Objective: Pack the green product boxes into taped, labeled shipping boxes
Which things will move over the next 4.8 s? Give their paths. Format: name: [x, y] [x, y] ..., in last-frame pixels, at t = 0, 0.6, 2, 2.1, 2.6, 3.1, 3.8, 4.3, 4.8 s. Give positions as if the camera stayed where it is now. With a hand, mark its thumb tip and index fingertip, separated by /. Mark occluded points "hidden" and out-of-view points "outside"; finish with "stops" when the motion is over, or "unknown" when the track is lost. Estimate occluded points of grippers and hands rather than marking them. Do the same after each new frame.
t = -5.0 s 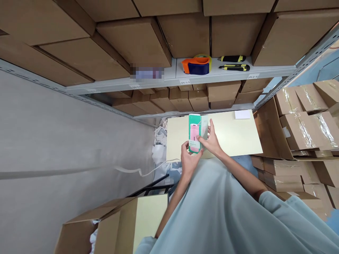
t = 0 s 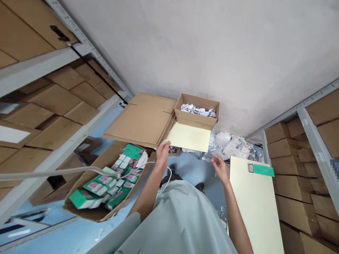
brown cardboard shipping box: [142, 119] [121, 116] [104, 71] [122, 66] [167, 132] outside outside outside outside
left hand: [171, 141]/[168, 144] [126, 137]/[130, 138] [116, 113]/[118, 113] [120, 110]/[125, 111] [176, 147]/[193, 149] [246, 193]/[248, 188] [270, 171]/[267, 173] [282, 193]/[278, 197] [308, 208]/[307, 204]
right hand: [211, 159]/[212, 157] [149, 144]/[152, 142] [149, 125]/[159, 124] [165, 133]/[173, 134] outside outside outside outside outside

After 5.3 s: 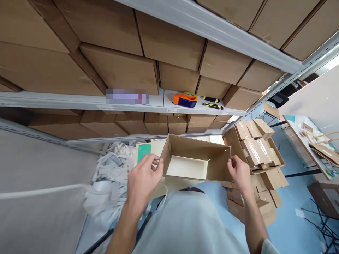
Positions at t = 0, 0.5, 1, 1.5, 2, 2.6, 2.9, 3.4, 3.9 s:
left hand: [162, 161]/[161, 164] [165, 171]/[165, 175] [170, 175]/[167, 181] [178, 174]/[180, 175] [188, 161]/[168, 145] [173, 161]/[172, 163] [175, 158]/[176, 154] stops
right hand: [229, 160]/[231, 166] [218, 153]/[220, 156] [212, 155]/[215, 141] [212, 155]/[211, 144] [216, 151]/[219, 145] [219, 165]/[218, 165] [218, 155]/[217, 158] [217, 152]/[217, 154] [218, 152]/[218, 154]

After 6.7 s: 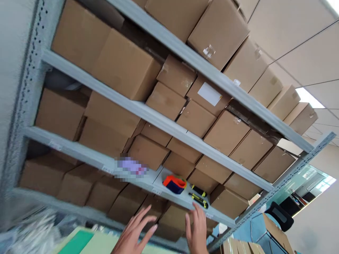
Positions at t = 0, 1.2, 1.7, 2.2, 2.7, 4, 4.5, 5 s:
orange and blue tape dispenser: [174, 184] [170, 235] outside outside outside outside outside outside
left hand: [153, 227]/[154, 223] outside outside outside outside outside outside outside
right hand: [188, 215]/[187, 211] [169, 250]/[167, 241] outside outside outside outside outside outside

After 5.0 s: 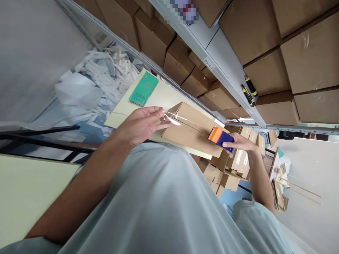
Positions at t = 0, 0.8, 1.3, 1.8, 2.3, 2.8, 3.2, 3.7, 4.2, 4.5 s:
brown cardboard shipping box: [192, 128] [193, 130] [196, 130] [193, 130] [188, 129] [183, 128] [180, 126] [182, 126] [199, 134] [199, 134]
orange and blue tape dispenser: [221, 138] [216, 138] [219, 140] [223, 142] [245, 157] [240, 157] [242, 158] [232, 155] [238, 146] [245, 118]
left hand: [169, 110]/[165, 115] [172, 117]/[167, 111] [177, 117]/[174, 114] [177, 114]/[172, 111] [175, 115]/[169, 109] [176, 116]/[168, 109] [174, 116]/[166, 108] [178, 119]/[172, 112] [204, 125]/[203, 118] [237, 120]/[240, 124]
right hand: [221, 146]/[225, 147] [216, 147]/[221, 147] [216, 148]/[221, 150] [217, 149]/[222, 150] [245, 164]/[246, 167] [239, 161]/[240, 164] [243, 164]/[244, 166] [227, 159]/[232, 162] [234, 150]/[237, 151] [241, 122]/[245, 122]

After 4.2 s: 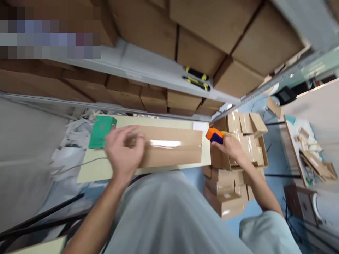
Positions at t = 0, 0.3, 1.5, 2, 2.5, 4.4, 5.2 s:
brown cardboard shipping box: [164, 146] [164, 146] [159, 148] [163, 147] [161, 149] [151, 147] [144, 145]
orange and blue tape dispenser: [216, 136] [192, 104] [151, 64] stops
left hand: [143, 136]/[140, 129] [167, 112]/[171, 114] [117, 139]/[109, 129] [146, 140]/[130, 128] [171, 136]/[165, 119] [121, 150]/[126, 148] [106, 127]/[120, 131]
right hand: [213, 142]/[219, 142] [189, 111]/[198, 108] [199, 120]/[203, 107] [193, 139]/[204, 132] [184, 133]/[194, 121] unknown

